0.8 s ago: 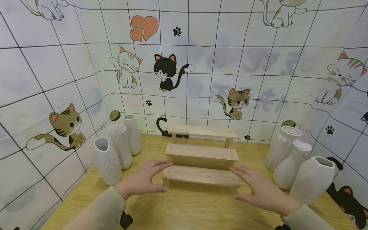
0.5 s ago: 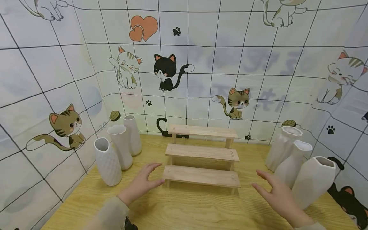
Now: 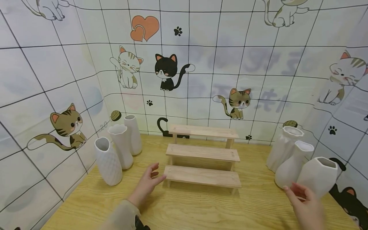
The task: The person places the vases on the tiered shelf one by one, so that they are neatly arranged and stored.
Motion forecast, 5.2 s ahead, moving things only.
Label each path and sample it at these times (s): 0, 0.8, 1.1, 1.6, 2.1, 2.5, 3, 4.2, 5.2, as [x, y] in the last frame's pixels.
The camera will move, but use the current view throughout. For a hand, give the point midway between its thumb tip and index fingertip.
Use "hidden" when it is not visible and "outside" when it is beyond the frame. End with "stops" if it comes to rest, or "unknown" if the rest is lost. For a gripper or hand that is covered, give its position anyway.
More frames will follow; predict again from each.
white faceted vase: [316, 179] [316, 179] [313, 182] [313, 182] [314, 181] [305, 170] [272, 157] [230, 152] [219, 155]
right hand: [293, 183] [330, 183] [318, 176] [316, 179] [318, 179] [304, 168] [272, 157] [231, 150] [222, 153]

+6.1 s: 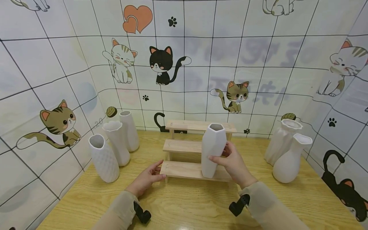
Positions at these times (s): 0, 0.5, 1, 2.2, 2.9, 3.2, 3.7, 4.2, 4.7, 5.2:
left hand: [167, 168] [167, 168] [167, 167] [167, 167] [165, 167] [161, 163] [130, 154] [105, 157] [106, 158] [110, 157]
right hand: [216, 148] [214, 148] [215, 149] [232, 159] [237, 168] [237, 171] stops

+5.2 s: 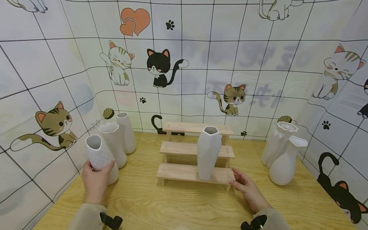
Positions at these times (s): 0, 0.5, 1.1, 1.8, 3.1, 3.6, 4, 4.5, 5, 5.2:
white diamond-textured vase: [101, 159] [114, 154] [143, 151] [162, 152] [180, 150] [183, 150] [184, 150] stops
left hand: [106, 159] [119, 155] [147, 154] [166, 154] [185, 152] [187, 152] [189, 152] stops

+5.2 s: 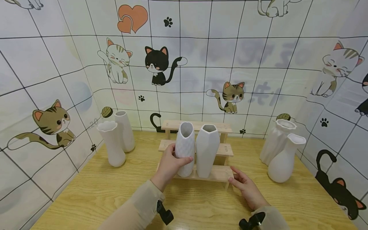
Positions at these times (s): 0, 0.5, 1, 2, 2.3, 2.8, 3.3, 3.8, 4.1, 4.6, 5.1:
white round-bellied vase with flared neck: [284, 160] [284, 160] [284, 160] [284, 160] [284, 160] [284, 160] [284, 160] [284, 159] [284, 159] [281, 154] [264, 140]
left hand: [190, 151] [189, 152] [189, 152] [164, 163] [163, 165] [163, 167] stops

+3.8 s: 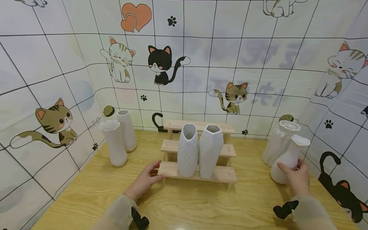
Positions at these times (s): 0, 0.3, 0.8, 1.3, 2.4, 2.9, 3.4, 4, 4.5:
white round-bellied vase with flared neck: [287, 161] [287, 161] [285, 155] [268, 142] [230, 127] [225, 126] [223, 125] [221, 123] [220, 122]
right hand: [292, 159] [292, 160] [289, 154] [271, 140] [230, 127] [225, 127] [223, 127] stops

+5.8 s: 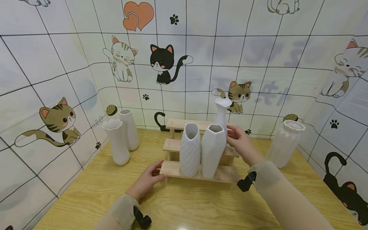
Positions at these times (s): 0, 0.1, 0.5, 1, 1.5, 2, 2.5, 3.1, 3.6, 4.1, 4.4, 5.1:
white waisted vase with scalloped rim: [117, 142] [117, 142] [117, 142] [117, 142] [117, 142] [117, 142] [117, 142] [117, 142] [117, 141] [120, 142] [126, 140] [149, 125]
left hand: [167, 167] [167, 167] [167, 167] [160, 160] [127, 144] [115, 139] [118, 138] [119, 140] [121, 144] [124, 144] [130, 143] [154, 130]
right hand: [227, 130] [230, 132] [242, 144] [242, 164] [239, 171] stops

